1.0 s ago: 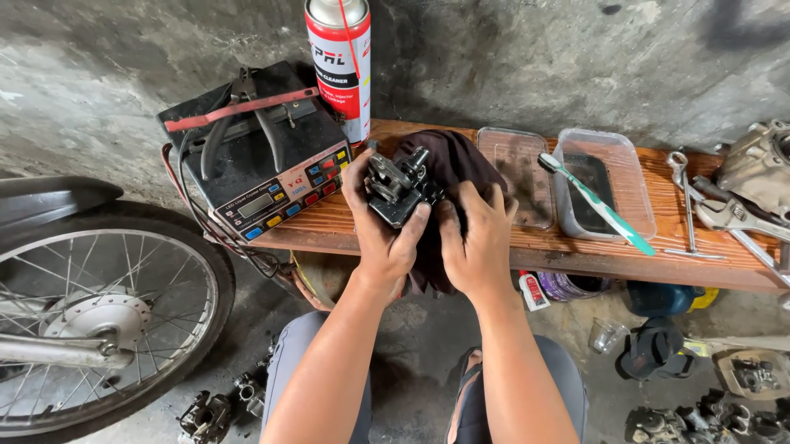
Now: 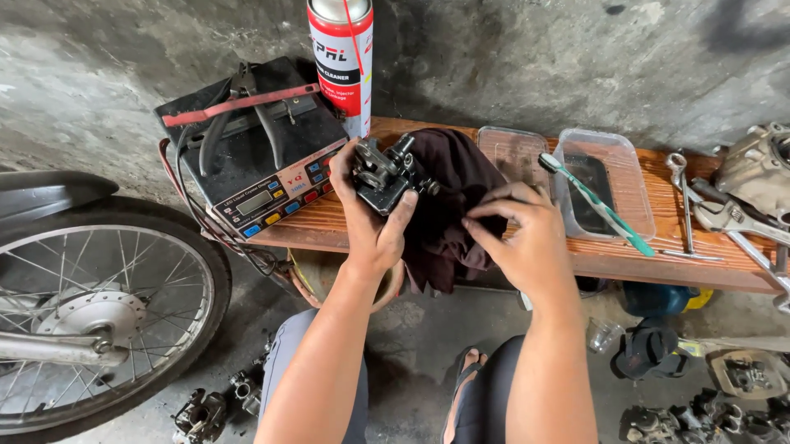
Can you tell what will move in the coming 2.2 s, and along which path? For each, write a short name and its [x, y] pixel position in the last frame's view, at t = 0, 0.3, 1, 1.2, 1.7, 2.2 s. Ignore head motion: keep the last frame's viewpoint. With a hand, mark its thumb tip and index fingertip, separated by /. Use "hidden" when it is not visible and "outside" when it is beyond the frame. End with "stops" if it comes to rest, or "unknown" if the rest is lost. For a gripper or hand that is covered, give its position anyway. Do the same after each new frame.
black metal carburetor: [389, 176] [401, 184] [423, 198] [428, 199] stops
left hand: [418, 192]/[355, 142] [427, 202]/[380, 147] [447, 220]/[416, 160] [448, 222]/[419, 162] [456, 225]/[429, 162] [450, 221]/[428, 158]
right hand: [467, 220]/[471, 216] [487, 180]/[492, 175] [449, 172]/[451, 171] [481, 165]/[474, 164] [472, 170]/[469, 169] [451, 184]/[458, 180]

